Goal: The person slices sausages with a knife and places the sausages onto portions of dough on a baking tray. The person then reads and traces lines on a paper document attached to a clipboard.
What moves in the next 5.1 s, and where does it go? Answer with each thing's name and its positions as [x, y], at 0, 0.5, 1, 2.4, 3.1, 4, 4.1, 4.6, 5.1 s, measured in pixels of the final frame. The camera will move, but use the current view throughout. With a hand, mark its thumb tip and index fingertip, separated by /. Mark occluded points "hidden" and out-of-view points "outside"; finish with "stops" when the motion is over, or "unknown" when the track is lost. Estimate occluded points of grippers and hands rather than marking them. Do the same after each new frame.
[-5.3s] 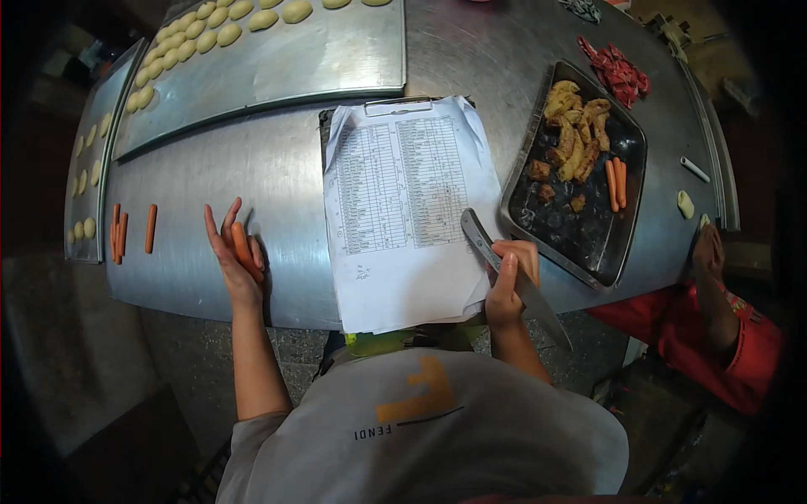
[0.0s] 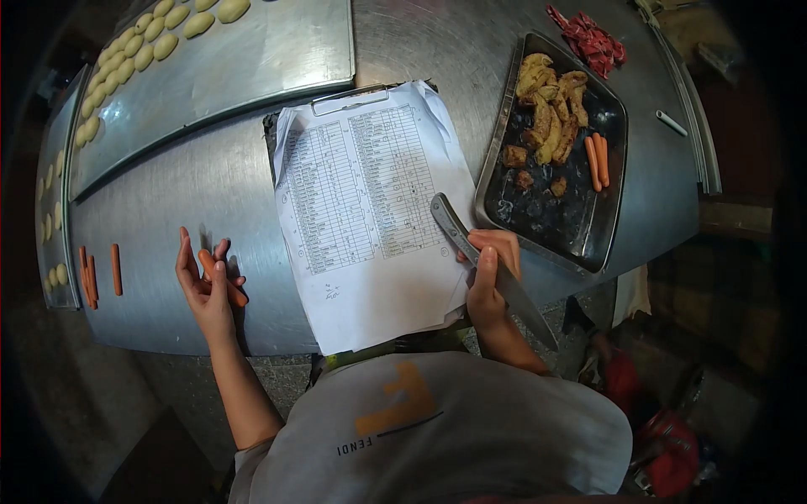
kitchen knife: [492, 268] [492, 268] [491, 261] [369, 334] [215, 325] [222, 323] [217, 320] [205, 325] [214, 305]
orange sausage: hidden [222, 278] [225, 277] [170, 379] [142, 393] [154, 393] [149, 391] [132, 401] [141, 378]
right hand: [486, 252]/[469, 243] [485, 253]/[470, 242] [489, 255]/[477, 242] [346, 405]/[334, 370] [202, 417]/[165, 399] [213, 406]/[171, 385] [208, 403]/[166, 382] [191, 402]/[151, 383] [184, 377]/[165, 339]

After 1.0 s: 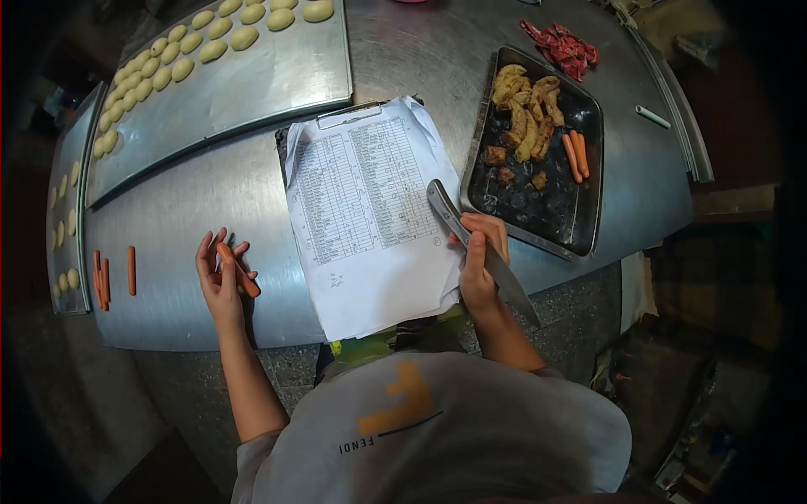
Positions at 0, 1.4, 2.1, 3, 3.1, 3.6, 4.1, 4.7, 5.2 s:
kitchen knife: [482, 252] [369, 328] [220, 321] [227, 321] [222, 317] [210, 322] [220, 306] [243, 230] [243, 230]
orange sausage: [238, 270] [182, 345] [152, 361] [164, 365] [159, 362] [140, 371] [152, 354] [118, 282] [118, 282]
left hand: [234, 256]/[211, 232] [156, 319]/[174, 326] [116, 341]/[143, 342] [128, 343]/[156, 352] [124, 339]/[152, 348] [100, 353]/[123, 335] [114, 321]/[133, 323] [125, 300]/[125, 280] outside/[378, 503]
right hand: [473, 233]/[461, 223] [347, 370]/[337, 337] [209, 392]/[174, 365] [220, 385]/[181, 357] [215, 381]/[176, 353] [199, 381]/[162, 355] [194, 359]/[179, 320] [198, 261]/[196, 229] [465, 36]/[479, 24]

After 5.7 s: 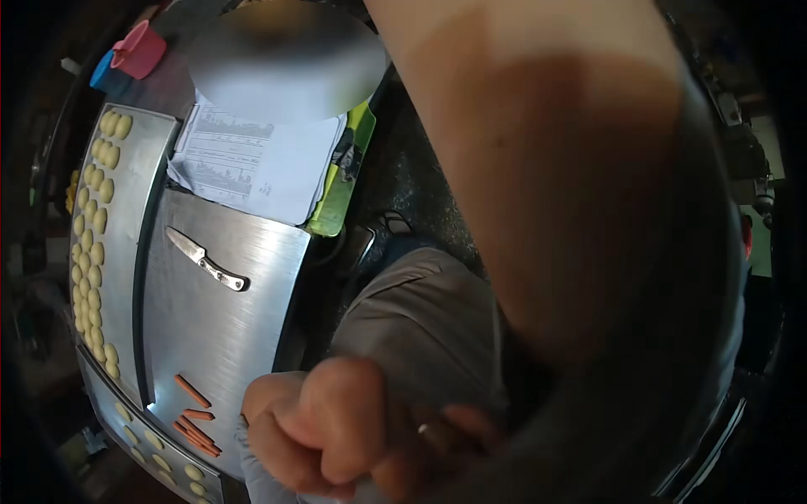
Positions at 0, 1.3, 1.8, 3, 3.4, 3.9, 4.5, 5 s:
left hand: [388, 416]/[400, 381] [277, 231]/[291, 184] [88, 242]/[95, 241] [127, 309]/[120, 304] [257, 377]/[243, 369] [248, 411]/[235, 404] [141, 418]/[128, 413] [119, 356]/[104, 348]
right hand: [430, 13]/[434, 9] outside [229, 462]/[212, 451] [213, 413]/[202, 409] [220, 293]/[207, 284] [219, 290]/[210, 286] [205, 294]/[187, 280] [203, 282]/[190, 270]

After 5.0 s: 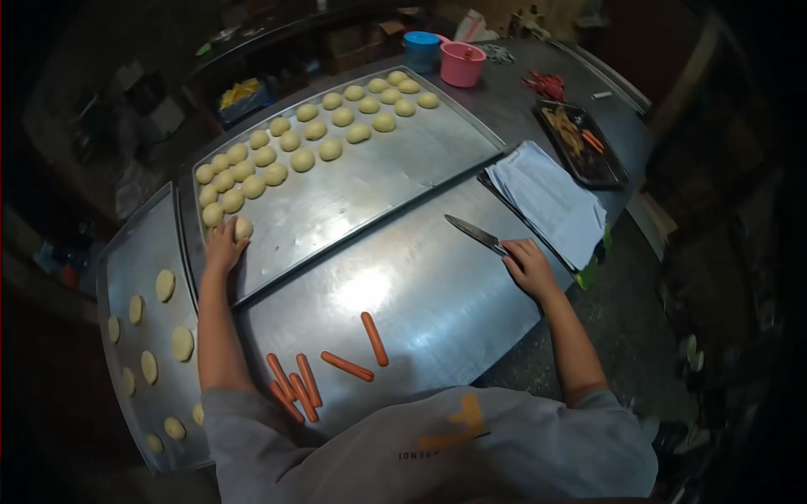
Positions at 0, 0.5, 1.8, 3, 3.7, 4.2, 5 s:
orange sausage: [375, 339] [375, 339] [355, 448] outside [98, 433] [93, 380] [84, 348]
left hand: [247, 242]/[235, 217] [255, 369]/[243, 352] [354, 466]/[334, 455] outside [90, 439]/[88, 430] [84, 384]/[86, 378] [71, 344]/[76, 351]
right hand: [507, 259]/[505, 243] [510, 260]/[508, 245] [360, 465]/[349, 456] outside [91, 442]/[93, 441] [80, 391]/[83, 390] [110, 453]/[112, 449]

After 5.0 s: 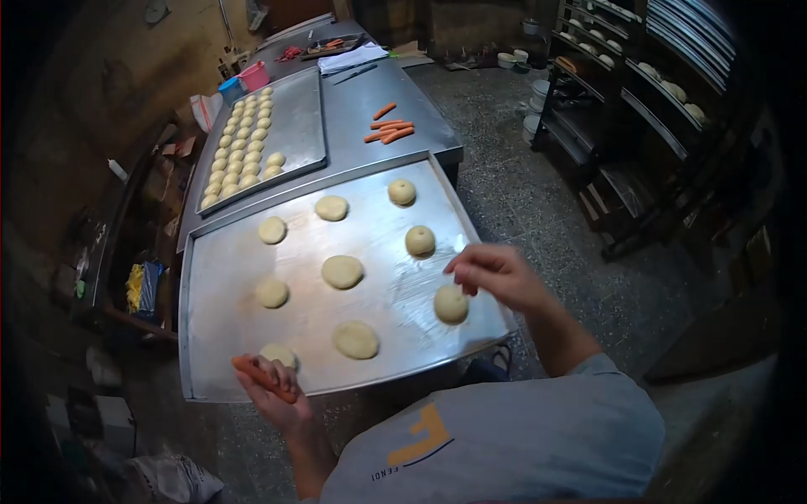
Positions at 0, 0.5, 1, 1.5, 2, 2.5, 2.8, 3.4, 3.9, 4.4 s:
kitchen knife: [356, 73] [356, 73] [356, 73] [354, 71] [388, 70] [642, 269] [666, 354] outside outside outside
orange sausage: [265, 379] [456, 284] [478, 167] [436, 128] [459, 131] [663, 265] [691, 344] outside outside outside
left hand: [242, 371]/[259, 368] [450, 289]/[458, 291] [450, 159]/[462, 160] [413, 133]/[419, 124] [453, 142]/[449, 128] [682, 284]/[658, 272] [705, 363]/[686, 353] outside outside outside
right hand: [455, 276]/[446, 282] [578, 160]/[574, 158] [489, 119]/[480, 120] [362, 73]/[356, 68] [394, 68]/[389, 74] [627, 249]/[641, 260] [652, 327]/[668, 348] [602, 472]/outside outside outside

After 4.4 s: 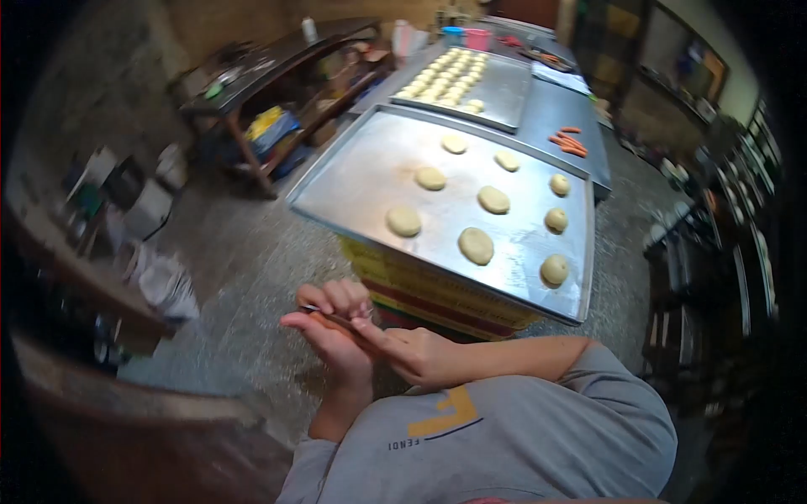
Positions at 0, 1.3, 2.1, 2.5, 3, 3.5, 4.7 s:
kitchen knife: [349, 329] [541, 126] [535, 110] stops
orange sausage: [334, 329] [395, 181] [496, 130] [515, 142] [509, 162] [509, 159] [507, 142]
orange sausage: [574, 151] [574, 151] [574, 151] [574, 151] [574, 151] [574, 151] [505, 124]
left hand: [282, 320]/[330, 315] [396, 168]/[394, 164] [496, 125]/[490, 112] [509, 125]/[509, 122] [503, 149]/[503, 145] [503, 142]/[505, 138] [473, 126]/[476, 125]
right hand: [387, 361]/[360, 319] [538, 130]/[542, 130] [497, 141]/[502, 136] [521, 141]/[521, 142] [517, 162]/[520, 163] [518, 157]/[521, 157] [507, 135]/[506, 131]

